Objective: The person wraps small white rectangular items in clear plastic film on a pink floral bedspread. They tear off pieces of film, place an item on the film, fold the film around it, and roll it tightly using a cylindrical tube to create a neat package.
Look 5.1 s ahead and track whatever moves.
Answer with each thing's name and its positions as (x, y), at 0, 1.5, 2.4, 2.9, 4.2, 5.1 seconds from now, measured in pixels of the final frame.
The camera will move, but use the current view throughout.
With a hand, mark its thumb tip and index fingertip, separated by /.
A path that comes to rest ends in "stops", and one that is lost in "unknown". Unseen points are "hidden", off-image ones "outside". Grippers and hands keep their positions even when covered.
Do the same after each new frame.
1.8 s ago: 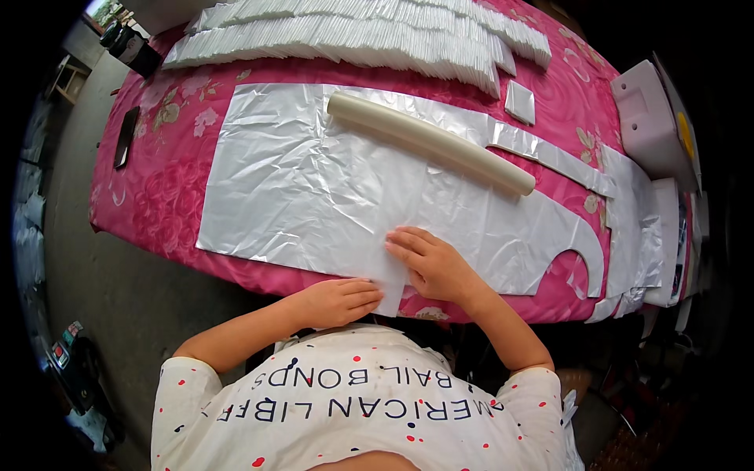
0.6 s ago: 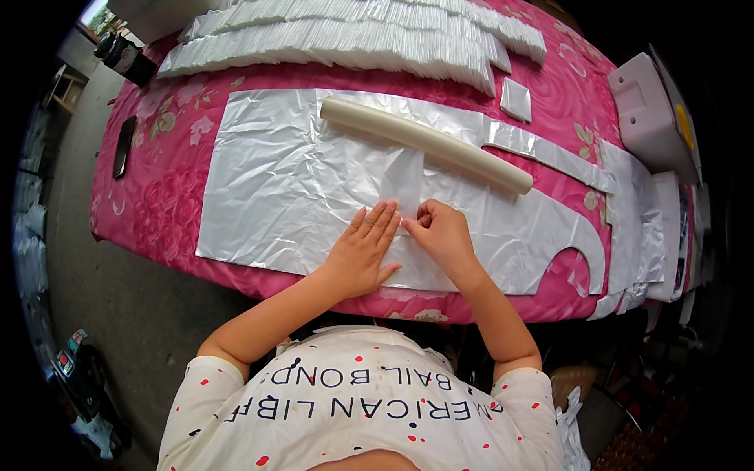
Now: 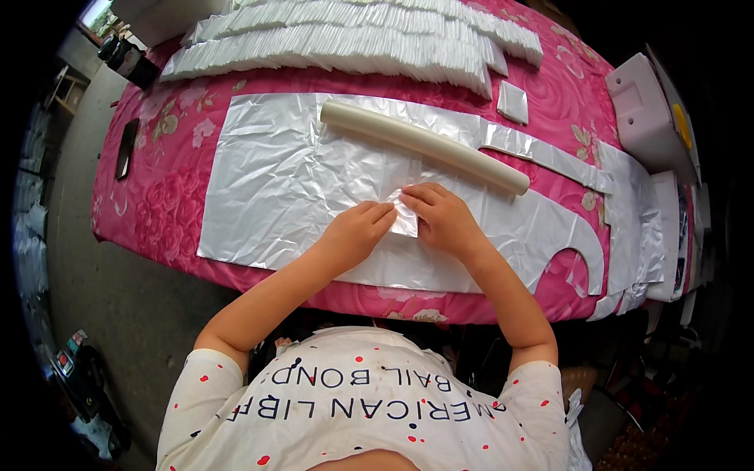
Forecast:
cream cylindrical tube: (428, 144) (428, 144) (428, 144) (428, 144) (419, 214) (469, 224)
thin white plastic apron: (404, 212) (401, 203) (309, 294) (413, 199) (515, 103) (515, 103)
thin white plastic apron: (348, 188) (348, 188) (348, 188) (348, 188) (427, 192) (400, 196)
left hand: (378, 234)/(392, 212) (419, 244)/(398, 180) (306, 310)/(317, 315) (330, 291)/(330, 267) (429, 270)/(428, 209) (439, 245)/(442, 238)
right hand: (420, 217)/(406, 199) (406, 209)/(416, 222) (294, 309)/(290, 262) (426, 201)/(432, 196) (501, 247)/(509, 221) (425, 293)/(435, 274)

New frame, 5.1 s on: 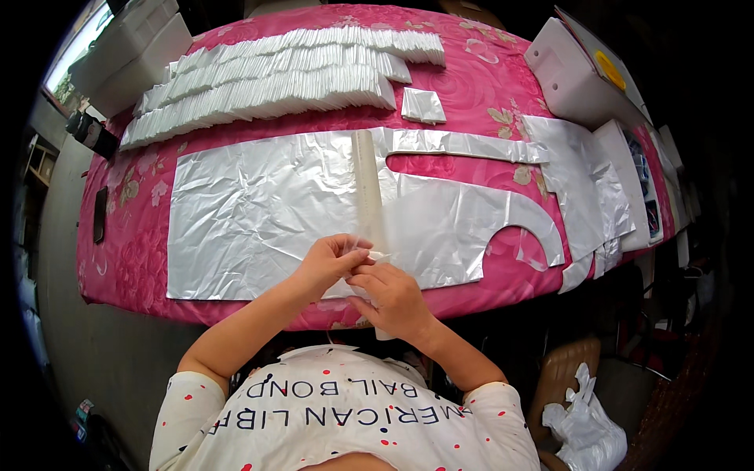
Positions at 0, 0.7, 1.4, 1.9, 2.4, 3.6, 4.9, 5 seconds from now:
cream cylindrical tube: (370, 224) (376, 233) (375, 231) (375, 231) (375, 231) (212, 241) (284, 257) (283, 269)
thin white plastic apron: (324, 218) (285, 209) (308, 200) (289, 197) (267, 200) (167, 226) (253, 238) (257, 247)
left hand: (364, 253)/(369, 247) (338, 250)/(341, 219) (362, 259)/(360, 221) (364, 260)/(363, 223) (369, 254)/(367, 218) (151, 289)/(164, 271) (265, 310)/(278, 314) (263, 317)/(277, 321)
right hand: (356, 298)/(358, 279) (372, 325)/(396, 323) (404, 131)/(383, 143) (481, 86)/(465, 72) (205, 271)/(198, 240) (224, 273)/(207, 248) (310, 159)/(322, 157) (327, 152)/(335, 150)

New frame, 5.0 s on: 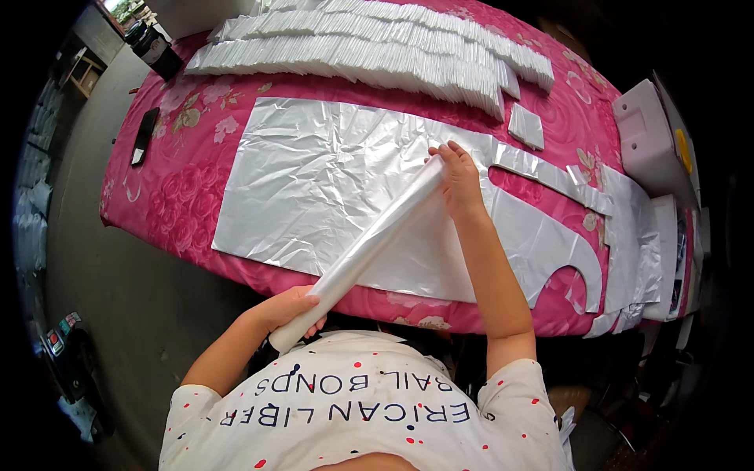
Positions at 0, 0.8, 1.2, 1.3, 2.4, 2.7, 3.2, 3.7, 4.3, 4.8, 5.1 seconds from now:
cream cylindrical tube: (363, 251) (345, 271) (306, 317) (306, 316) (394, 219) (455, 206) (421, 249) (427, 155) stops
thin white plastic apron: (379, 233) (367, 245) (446, 212) (446, 211) (401, 242) (399, 223) (402, 219) (397, 233) (390, 273) (404, 205) (409, 202)
left hand: (323, 294)/(332, 299) (302, 307)/(334, 325) (259, 355)/(275, 349) (256, 355)/(271, 345) (385, 329)/(399, 283) (391, 333)/(402, 285) (375, 316)/(400, 286) (366, 317)/(390, 304) (371, 295)/(395, 265) (388, 248)/(382, 205) (396, 272)/(399, 227)
right hand: (440, 144)/(442, 144) (423, 180)/(425, 185) (515, 159)/(513, 163) (514, 160)/(513, 165) (420, 209)/(429, 177) (460, 222)/(464, 193) (437, 259)/(427, 233) (429, 176)/(425, 145) (409, 270)/(399, 253) (415, 227)/(415, 235) (413, 228)/(419, 230)

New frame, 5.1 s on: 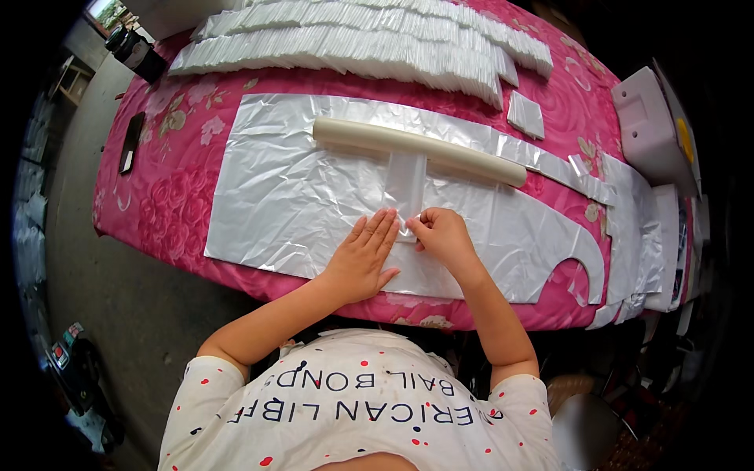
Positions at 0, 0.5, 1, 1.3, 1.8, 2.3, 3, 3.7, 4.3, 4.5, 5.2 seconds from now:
cream cylindrical tube: (422, 148) (422, 148) (422, 148) (422, 148) (422, 148) (422, 148) (422, 148) (422, 148) (422, 148) (422, 148) (444, 234)
thin white plastic apron: (404, 197) (404, 203) (391, 244) (391, 243) (387, 208) (394, 209) (382, 206) (356, 297) (514, 116) (525, 111) (525, 114)
thin white plastic apron: (350, 190) (350, 190) (350, 190) (350, 190) (350, 190) (350, 190) (350, 190) (350, 190) (350, 190) (350, 190) (492, 229)
left hand: (394, 270)/(395, 223) (382, 239)/(395, 210) (372, 271)/(393, 247) (366, 263)/(386, 241) (371, 216)/(351, 177) (409, 243)/(393, 184) (349, 261)/(351, 239) (337, 311)/(340, 297) (352, 299)/(358, 275) (347, 294)/(354, 270) (449, 276)/(457, 225)
right hand: (409, 224)/(416, 225) (419, 223)/(407, 197) (407, 251)/(396, 243) (410, 252)/(400, 240) (403, 212)/(407, 222) (402, 209)/(408, 222) (383, 211)/(391, 187) (358, 296)/(363, 291) (531, 119)/(542, 118) (503, 137)/(512, 119) (527, 249)/(535, 227)

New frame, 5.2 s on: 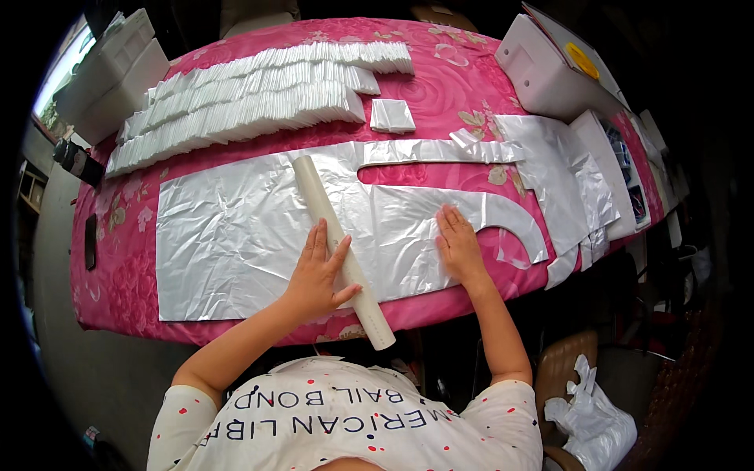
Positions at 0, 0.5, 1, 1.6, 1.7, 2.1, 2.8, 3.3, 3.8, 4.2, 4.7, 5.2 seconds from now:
cream cylindrical tube: (342, 251) (362, 254) (359, 253) (346, 254) stops
thin white plastic apron: (351, 230) (332, 227) (301, 246) (260, 244) (255, 245) (272, 243) (276, 233) (283, 229) (282, 231) (281, 228) (274, 227) (272, 232)
left hand: (358, 287)/(348, 239) (376, 289)/(377, 243) (241, 257)/(245, 255) (275, 284)/(275, 270) (294, 287)/(292, 271) (224, 265)/(225, 252) (332, 261)/(331, 231) (345, 270)/(341, 231) (346, 270)/(341, 232) (345, 270)/(339, 232) (355, 265)/(350, 230) (318, 193)/(325, 182)
right hand: (441, 238)/(441, 215) (497, 228)/(504, 227) (354, 316)/(356, 294) (296, 327)/(311, 300) (278, 305)/(292, 294) (426, 234)/(427, 238) (364, 339)/(383, 334) (351, 246)/(375, 264) (440, 135)/(432, 129) (498, 105)/(483, 91) (199, 255)/(194, 230) (352, 261)/(344, 231)

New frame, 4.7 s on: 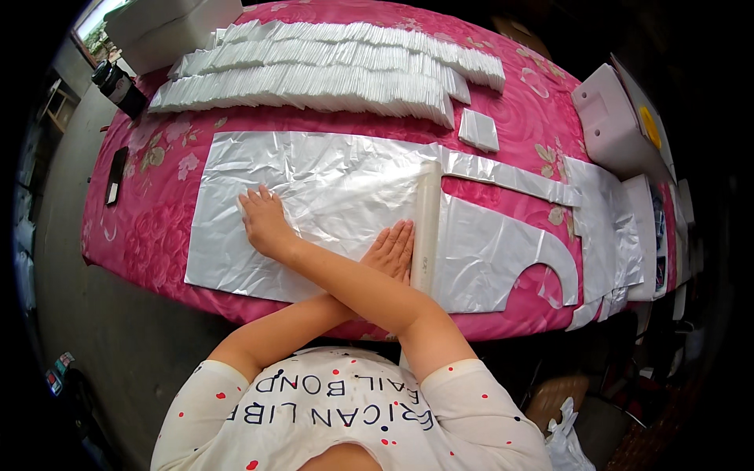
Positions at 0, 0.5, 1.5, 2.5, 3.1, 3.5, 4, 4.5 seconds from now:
cream cylindrical tube: (424, 261) (421, 263) (273, 240) (232, 233) (314, 278) (304, 297) (301, 306) (300, 307)
thin white plastic apron: (336, 212) (331, 216) (282, 222) (248, 203) (333, 257) (324, 271) (321, 281) (320, 283)
left hand: (407, 268)/(412, 232) (392, 189)/(397, 178) (178, 285)/(190, 266) (220, 322)/(260, 303) (295, 321)/(296, 318) (282, 344)/(286, 343) (272, 355)/(289, 352) (270, 357)/(289, 354)
right hand: (241, 223)/(241, 194) (418, 268)/(420, 238) (290, 259)/(275, 227) (225, 178)/(232, 162) (359, 182)/(366, 176) (371, 194)/(374, 195) (367, 215)/(374, 220) (363, 222)/(367, 228)

